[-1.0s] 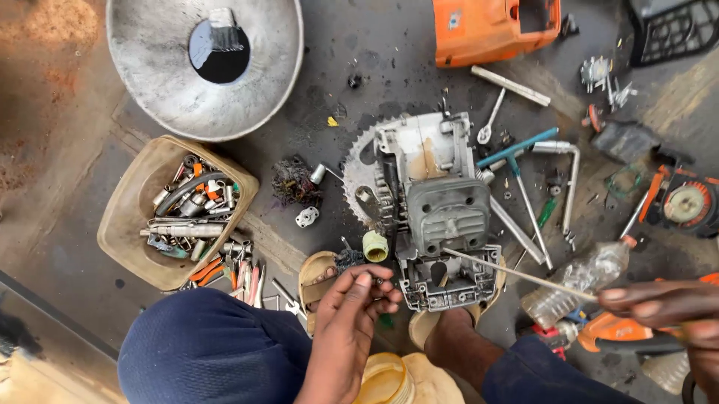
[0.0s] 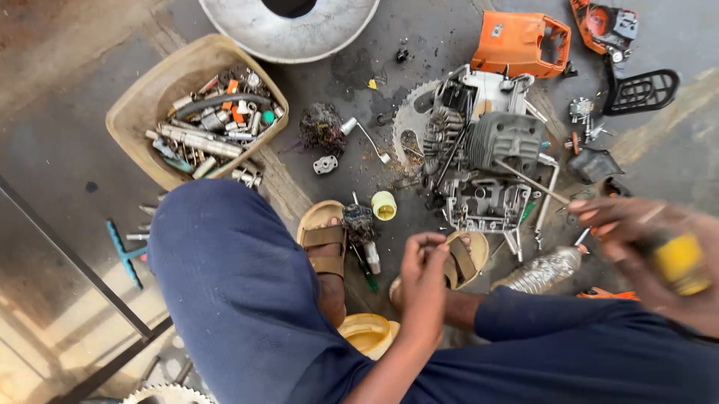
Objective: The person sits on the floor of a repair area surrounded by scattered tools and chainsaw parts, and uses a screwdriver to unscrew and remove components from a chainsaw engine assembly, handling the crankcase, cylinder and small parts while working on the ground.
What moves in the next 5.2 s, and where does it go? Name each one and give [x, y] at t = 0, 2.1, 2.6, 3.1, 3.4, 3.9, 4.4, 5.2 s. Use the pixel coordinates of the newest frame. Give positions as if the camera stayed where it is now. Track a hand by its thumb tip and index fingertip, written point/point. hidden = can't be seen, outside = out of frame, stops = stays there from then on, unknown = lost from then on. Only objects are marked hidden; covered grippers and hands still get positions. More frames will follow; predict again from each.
yellow T-handle screwdriver: [612, 224] [608, 179] [603, 179] [597, 180] [586, 179] [572, 185] [570, 168] [548, 150]
left hand: [446, 244]/[444, 239] [480, 193]/[440, 167] [478, 195]/[438, 168] [475, 194]/[438, 170] [475, 194]/[440, 168] [474, 192]/[441, 168] [472, 187]/[434, 163] [501, 151]/[438, 126]
right hand: [616, 240]/[613, 231] [653, 194]/[637, 199] unknown

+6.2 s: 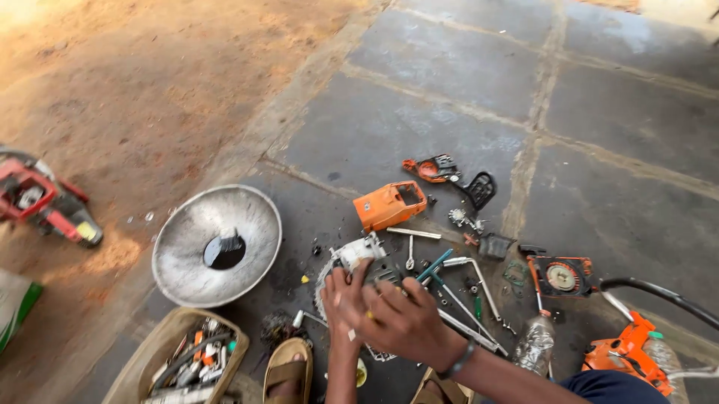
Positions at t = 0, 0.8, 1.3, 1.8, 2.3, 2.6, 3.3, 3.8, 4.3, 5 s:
yellow T-handle screwdriver: [372, 314] [378, 290] [362, 268] [390, 295] [392, 315] [423, 283] [384, 306] [382, 295] [379, 293] [370, 309]
left hand: [376, 290]/[367, 258] [383, 290]/[368, 253] [386, 291]/[366, 259] [401, 304]/[371, 257] [402, 315]/[372, 259] [388, 307]/[383, 254] [377, 285]/[385, 246] [348, 392]/[355, 369] [370, 319]/[368, 289] [412, 284]/[418, 267]
right hand: [350, 326]/[343, 308] [389, 325]/[367, 291] [362, 267]/[381, 271] [421, 268]/[374, 278] [370, 306]/[378, 295] [390, 263]/[407, 284] [363, 290]/[386, 286] [363, 261]/[346, 268] [358, 297]/[386, 284] [356, 309]/[365, 285]

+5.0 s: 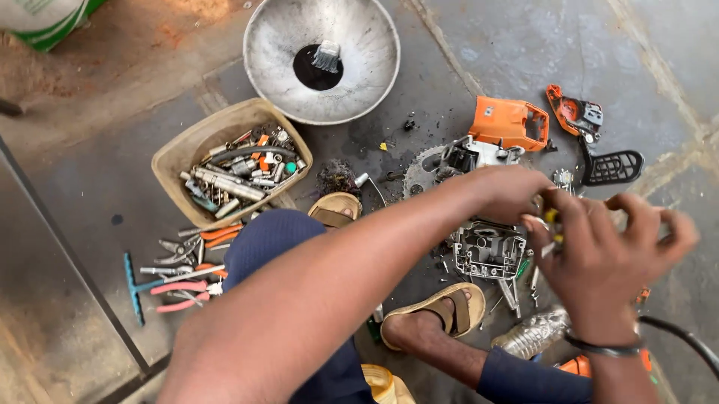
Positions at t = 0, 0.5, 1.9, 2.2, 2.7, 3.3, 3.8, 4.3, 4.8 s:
yellow T-handle screwdriver: [553, 220] [605, 216] hidden [598, 220] [619, 247] [638, 332] [635, 328] outside [712, 132]
left hand: [536, 220]/[550, 208] [564, 228]/[569, 214] [487, 182]/[495, 170] [495, 192]/[488, 184] [484, 195]/[493, 180] [451, 238]/[454, 232] [456, 237]/[451, 233] [531, 180]/[542, 174] [525, 167]/[533, 159]
right hand: [536, 211]/[563, 193] [590, 215]/[566, 226] [678, 219]/[650, 221] [655, 214]/[622, 212] outside/[695, 292] outside/[693, 342] outside/[670, 349] outside outside

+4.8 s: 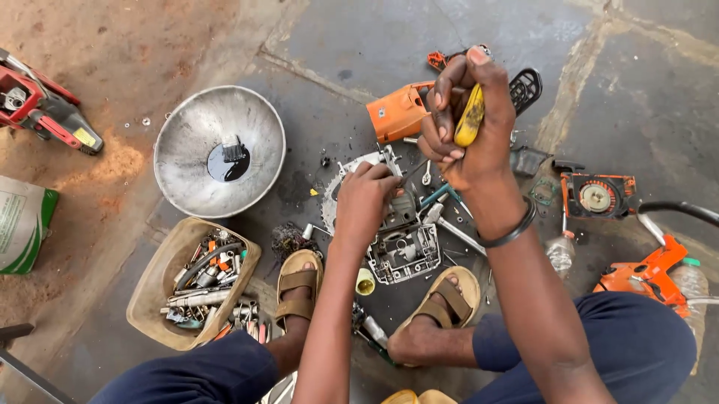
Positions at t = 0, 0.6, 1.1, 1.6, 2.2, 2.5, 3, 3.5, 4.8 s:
yellow T-handle screwdriver: [461, 129] [459, 152] [412, 193] [379, 175] [413, 165] [404, 170] [393, 177] [394, 170] hidden
left hand: [398, 191]/[401, 181] [389, 193]/[398, 182] [406, 199]/[409, 177] [390, 193]/[392, 187] [392, 184]/[393, 186] [379, 192]/[378, 184] [380, 187]/[378, 190] [379, 188]/[384, 180] [396, 175]/[394, 166]
right hand: [487, 50]/[450, 102] [458, 92]/[429, 138] [427, 193]/[409, 172] [372, 159]/[399, 161] [429, 144]/[401, 143] [353, 158]/[374, 161] [410, 193]/[407, 181] [379, 187]/[379, 123] [381, 175]/[374, 114]

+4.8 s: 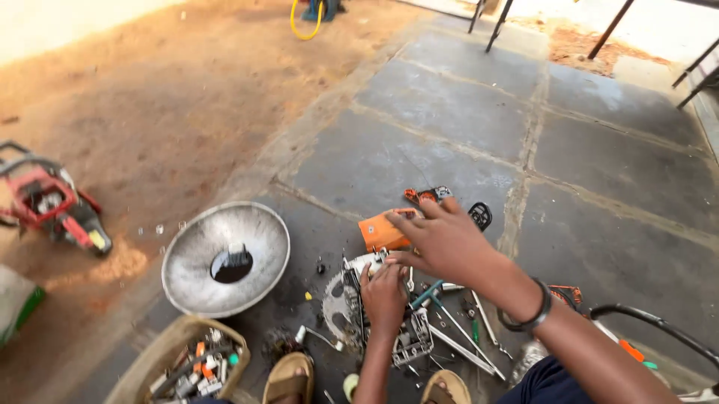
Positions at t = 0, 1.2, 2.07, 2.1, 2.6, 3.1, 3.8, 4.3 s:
yellow T-handle screwdriver: hidden [401, 225] [400, 248] [397, 238] [404, 256] [418, 256] [413, 258] [427, 263]
right hand: [397, 264]/[391, 218] [393, 257]/[383, 225] [392, 293]/[379, 239] [392, 283]/[381, 230] [398, 256]/[387, 213] [422, 253]/[408, 205] [423, 247]/[419, 245] [445, 239]/[433, 183]

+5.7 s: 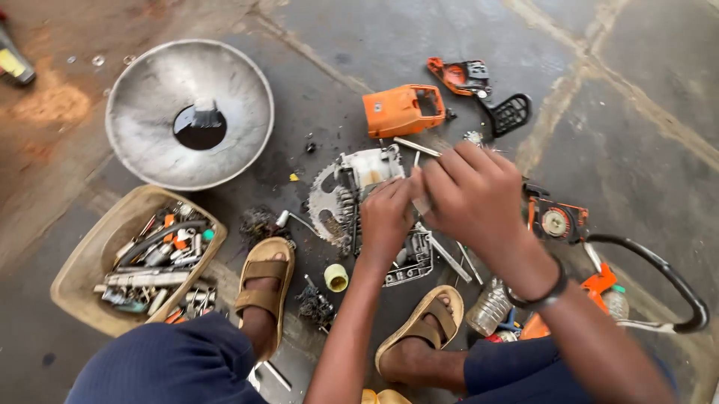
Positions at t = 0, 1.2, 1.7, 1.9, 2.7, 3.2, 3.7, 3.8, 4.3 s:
yellow T-handle screwdriver: hidden [434, 198] [471, 173] [459, 179] [460, 180] [442, 176] [458, 188] [454, 190] [464, 179]
left hand: [410, 193]/[419, 183] [375, 247]/[380, 201] [442, 192]/[442, 180] [431, 195]/[448, 180] [423, 203]/[435, 185] [421, 199]/[422, 196] [430, 200]/[436, 182] [431, 205]/[438, 183] [428, 201]/[436, 190]
right hand: [435, 156]/[442, 147] [448, 209]/[437, 195] [473, 142]/[453, 140] [478, 177]/[460, 136] [444, 239]/[437, 189] [450, 187]/[462, 170] [455, 201]/[466, 156] [414, 210]/[429, 178] [490, 146]/[478, 145]

